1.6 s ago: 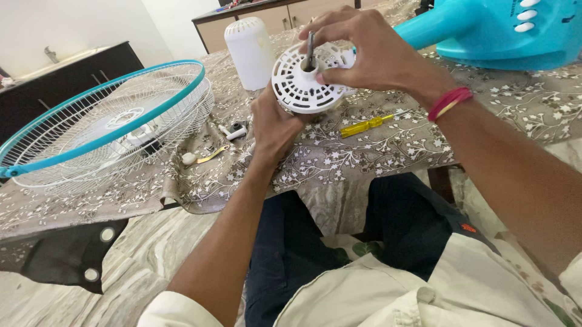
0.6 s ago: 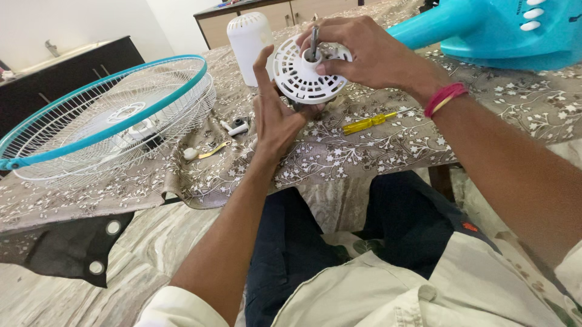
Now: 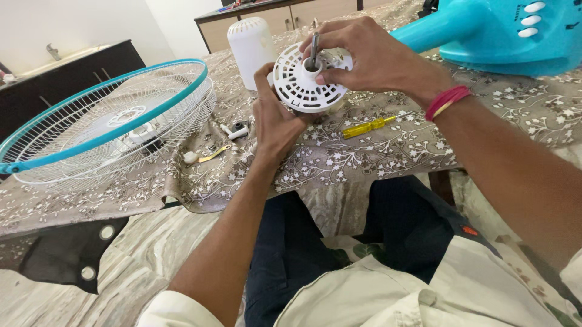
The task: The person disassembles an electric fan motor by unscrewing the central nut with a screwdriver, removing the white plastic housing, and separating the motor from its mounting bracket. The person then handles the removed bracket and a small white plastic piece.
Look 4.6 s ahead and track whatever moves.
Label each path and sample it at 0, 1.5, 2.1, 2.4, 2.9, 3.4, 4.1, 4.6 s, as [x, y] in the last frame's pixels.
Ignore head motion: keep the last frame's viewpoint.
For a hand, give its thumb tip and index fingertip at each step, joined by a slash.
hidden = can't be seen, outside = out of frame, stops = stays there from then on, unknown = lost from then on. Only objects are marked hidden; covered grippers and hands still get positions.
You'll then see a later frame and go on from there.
fan motor with round white slotted cover: [311, 78] [317, 72] [318, 70] [312, 79] [305, 86] [302, 87] [308, 83] [301, 86]
left hand: [326, 106]/[276, 64] [300, 123]/[288, 104] [321, 113]/[292, 89] [328, 107]/[286, 79] stops
right hand: [319, 87]/[308, 58] [206, 142]/[205, 148] [194, 105]/[186, 102] [280, 41]/[288, 28] [293, 77]/[297, 76] [303, 76]/[299, 73] [309, 71]/[306, 69] [303, 81]/[300, 70]

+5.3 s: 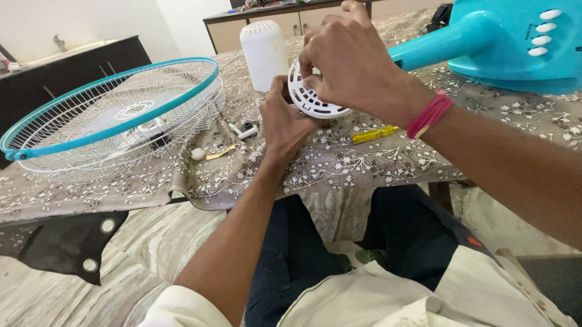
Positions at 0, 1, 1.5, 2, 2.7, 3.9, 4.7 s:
right hand: [310, 76]/[312, 71] [320, 73]/[311, 68] [321, 73]/[313, 70] [316, 65]/[317, 62] [320, 72]/[315, 71] [309, 85]/[313, 73] [295, 83]/[312, 71]

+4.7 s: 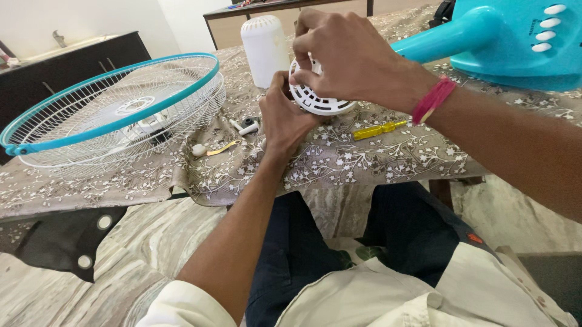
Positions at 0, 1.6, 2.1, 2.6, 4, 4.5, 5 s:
fan motor with round white slotted cover: [316, 91] [317, 71] [317, 70] [318, 71] [318, 69] [328, 77] [313, 71]
teal fan stand: [515, 41] [513, 23] [510, 27] [511, 27] [512, 28] [518, 40] [510, 27]
yellow screwdriver: [377, 130] hidden [296, 17] [297, 22] hidden [304, 26] [303, 17]
left hand: [336, 103]/[300, 81] [332, 96]/[300, 80] [331, 96]/[301, 79] [332, 97]/[301, 79] [338, 96]/[306, 77] [332, 99]/[317, 80] [318, 80]/[300, 73]

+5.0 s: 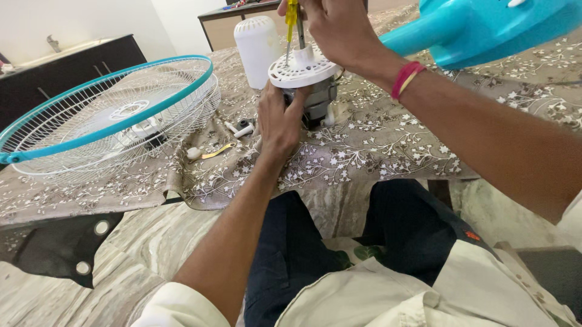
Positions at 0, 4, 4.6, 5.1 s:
teal fan stand: [498, 23] [513, 33] [513, 34] [508, 39]
left hand: [309, 81]/[292, 73] [320, 82]/[273, 58] stops
right hand: outside/[287, 8] outside/[279, 8] outside/[283, 13] outside/[273, 16]

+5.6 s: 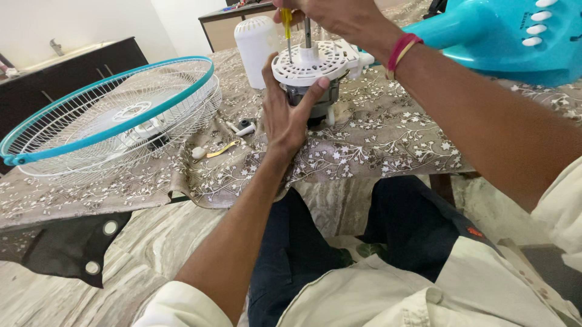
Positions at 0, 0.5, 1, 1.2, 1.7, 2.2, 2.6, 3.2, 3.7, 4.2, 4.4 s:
fan motor with round white slotted cover: [310, 66] [311, 65] [309, 64] [311, 67] [310, 110] stops
teal fan stand: [513, 37] [512, 36] [517, 33] [519, 38] [503, 47] stops
yellow screwdriver: [286, 20] [319, 26] [351, 31] [356, 30] [351, 68] [354, 68] [359, 70] [357, 69] [359, 68] [359, 66] [360, 47]
left hand: [323, 84]/[271, 54] [324, 85]/[273, 52] [321, 82]/[275, 56] [325, 93]/[278, 61] [300, 102]/[285, 87] [268, 93]/[273, 93] [199, 133]/[204, 127] [204, 131]/[204, 138] [206, 128]/[208, 135] [232, 88]/[231, 77] [280, 76]/[266, 60]
right hand: [275, 1]/[276, 8] outside [339, 52]/[325, 37] [342, 61]/[333, 39] [342, 108]/[324, 75] [341, 108]/[325, 75] [343, 108]/[327, 75] [340, 107]/[327, 77] [340, 108]/[328, 76] [330, 86]/[325, 67] [323, 73]/[318, 51]

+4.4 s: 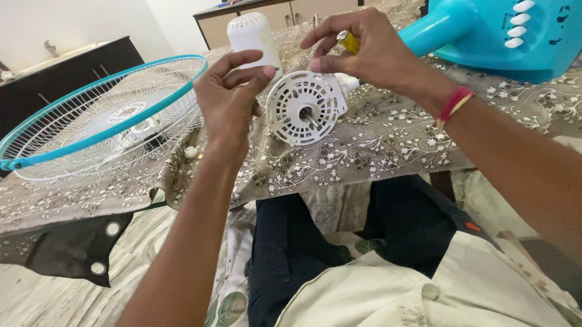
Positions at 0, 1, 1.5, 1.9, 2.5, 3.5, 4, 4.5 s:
fan motor with round white slotted cover: [303, 108] [302, 110] [301, 89] [303, 86] stops
yellow screwdriver: [350, 42] [345, 77] [351, 66] [343, 50] [345, 49] [341, 30] [316, 33] [311, 32]
left hand: [271, 74]/[257, 58] [288, 110]/[273, 99] [283, 82]/[282, 99] [288, 73]/[294, 98] [289, 72]/[292, 94] [286, 74]/[288, 102] [287, 68]/[290, 101] [287, 69]/[289, 101]
right hand: [314, 70]/[309, 48] [315, 99]/[314, 88] [315, 75]/[316, 72] [315, 54]/[326, 49] [317, 46]/[330, 40] [304, 56]/[305, 45] [310, 59]/[297, 53] [303, 67]/[302, 51]

